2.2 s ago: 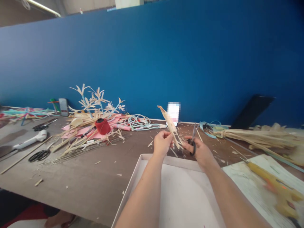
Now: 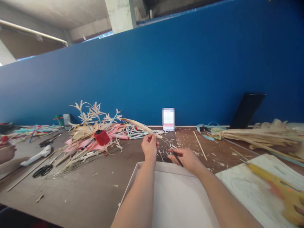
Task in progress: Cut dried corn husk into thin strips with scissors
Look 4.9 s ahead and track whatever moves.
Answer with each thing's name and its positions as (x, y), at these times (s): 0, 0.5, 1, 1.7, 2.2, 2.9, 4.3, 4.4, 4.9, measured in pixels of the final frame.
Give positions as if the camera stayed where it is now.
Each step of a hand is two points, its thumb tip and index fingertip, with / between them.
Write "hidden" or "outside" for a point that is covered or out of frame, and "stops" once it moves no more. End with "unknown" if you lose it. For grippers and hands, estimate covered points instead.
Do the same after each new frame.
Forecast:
black-handled scissors: (174, 154) (176, 154) (176, 154) (175, 159) (179, 154) (181, 153) stops
dried corn husk leaf: (141, 126) (142, 126) (142, 125) (155, 119) (163, 118) (177, 126) (178, 130) (178, 130) (180, 131)
left hand: (156, 134)/(155, 136) (157, 134)/(156, 136) (158, 134)/(157, 136) (157, 135)/(158, 136) (164, 137)/(166, 137) (168, 142)/(170, 142) (166, 145)/(170, 143) (166, 145)/(170, 143) (164, 141)/(167, 141)
right hand: (170, 158)/(167, 152) (170, 158)/(168, 151) (169, 156)/(168, 152) (168, 161)/(167, 155) (171, 154)/(171, 151) (173, 154)/(172, 151) stops

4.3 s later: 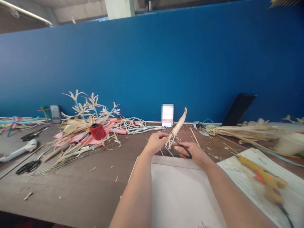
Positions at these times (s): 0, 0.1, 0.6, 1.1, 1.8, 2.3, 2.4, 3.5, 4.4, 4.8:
dried corn husk leaf: (179, 125) (179, 125) (181, 126) (180, 129) (180, 126) (180, 128) (179, 127) (176, 119) (162, 111) (160, 111)
left hand: (167, 139)/(171, 137) (167, 139)/(170, 138) (166, 135)/(167, 135) (166, 138)/(164, 140) (164, 138)/(163, 140) (164, 138)/(162, 140) (164, 139)/(162, 140) (165, 137)/(162, 138) (168, 131)/(166, 133) (167, 131)/(166, 134)

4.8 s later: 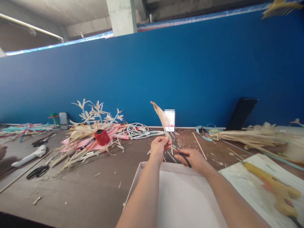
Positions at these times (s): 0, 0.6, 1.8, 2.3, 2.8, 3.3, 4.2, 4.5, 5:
black-handled scissors: (182, 155) (181, 156) (180, 156) (180, 155) (180, 155) (181, 155) (181, 154) (183, 155) (192, 145)
dried corn husk leaf: (161, 117) (161, 119) (158, 124) (159, 124) (161, 125) (161, 126) (162, 126) (158, 125) (177, 132)
left hand: (169, 137)/(168, 139) (169, 137)/(168, 140) (167, 136)/(167, 137) (168, 136)/(167, 137) (169, 138)/(168, 139) (170, 139)/(169, 140) (169, 140)/(170, 141) (166, 138)/(166, 139) (179, 146)/(177, 147)
right hand: (175, 155)/(173, 154) (175, 156)/(173, 153) (176, 155)/(173, 153) (175, 155)/(174, 153) (174, 155)/(172, 152) (175, 155)/(173, 151) (175, 155)/(173, 151) (178, 156)/(176, 151) (183, 147)/(182, 141)

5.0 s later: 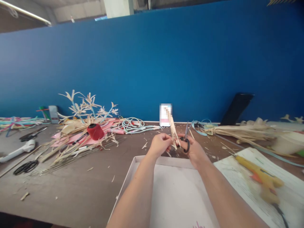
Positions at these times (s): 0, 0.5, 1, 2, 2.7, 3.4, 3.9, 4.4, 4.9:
black-handled scissors: (186, 139) (186, 139) (182, 141) (190, 139) (194, 137) (196, 138) (195, 137) (208, 137) (192, 138)
dried corn husk leaf: (172, 127) (174, 126) (175, 127) (183, 130) (184, 128) (194, 126) (202, 128) (198, 139) (201, 140)
left hand: (174, 140)/(172, 142) (174, 143)/(174, 144) (173, 138)/(172, 140) (176, 141)/(175, 143) (179, 147)/(178, 146) (183, 150)/(182, 147) (192, 158)/(192, 158) (158, 134)/(159, 136) (162, 141)/(164, 142)
right hand: (177, 141)/(177, 135) (178, 141)/(178, 136) (174, 144)/(174, 139) (180, 139)/(182, 136) (184, 136)/(186, 137) (192, 134)/(194, 134) (202, 137)/(199, 128) (199, 135)/(212, 130) (185, 136)/(186, 131)

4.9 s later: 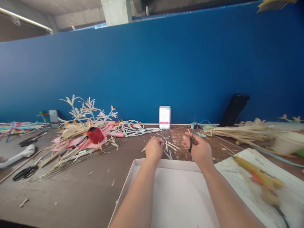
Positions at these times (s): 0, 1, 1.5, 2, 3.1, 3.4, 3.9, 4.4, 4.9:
black-handled scissors: (191, 139) (187, 143) (187, 142) (183, 141) (187, 139) (179, 148) (181, 156) stops
dried corn husk leaf: (199, 142) (205, 146) stops
small corn husk strip: hidden hidden (171, 139) (170, 146) (174, 145) (166, 141) (166, 145) (165, 148) (165, 148)
left hand: (162, 143)/(164, 145) (170, 146)/(173, 147) (171, 142)/(172, 142) (175, 146)/(173, 147) (173, 145)/(173, 146) (165, 140)/(166, 139) (164, 142)/(164, 143) (163, 147)/(163, 148) (163, 145)/(162, 147)
right hand: (184, 138)/(185, 133) (183, 139)/(182, 137) (181, 140)/(181, 137) (176, 144)/(175, 135) (179, 139)/(179, 134) (175, 148)/(169, 145) (174, 157)/(169, 154) (176, 164)/(175, 166) (175, 159)/(172, 157)

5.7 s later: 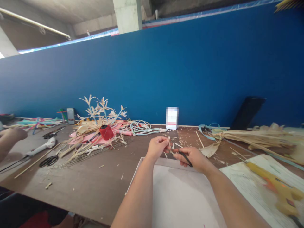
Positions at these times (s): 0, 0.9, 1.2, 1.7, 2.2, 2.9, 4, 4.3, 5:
black-handled scissors: (182, 155) (182, 154) (191, 143) (190, 144) (190, 144) (189, 144) (185, 146) (186, 147) (181, 154)
small corn husk strip: (170, 146) (170, 144) (171, 149) (180, 191) (180, 191) (182, 183) (174, 146) (175, 147) (165, 137)
left hand: (170, 139)/(170, 143) (171, 139)/(171, 142) (174, 146)/(173, 147) (167, 153)/(163, 153) (169, 152)/(168, 152) (182, 183)/(182, 182) (173, 138)/(170, 142) (177, 145)/(173, 145) (166, 134)/(165, 137)
right hand: (175, 155)/(172, 152) (174, 155)/(172, 152) (184, 141)/(183, 140) (183, 142)/(182, 141) (182, 142)/(182, 141) (182, 142)/(182, 141) (179, 148)/(175, 141) (180, 148)/(176, 141) (172, 154)/(170, 151)

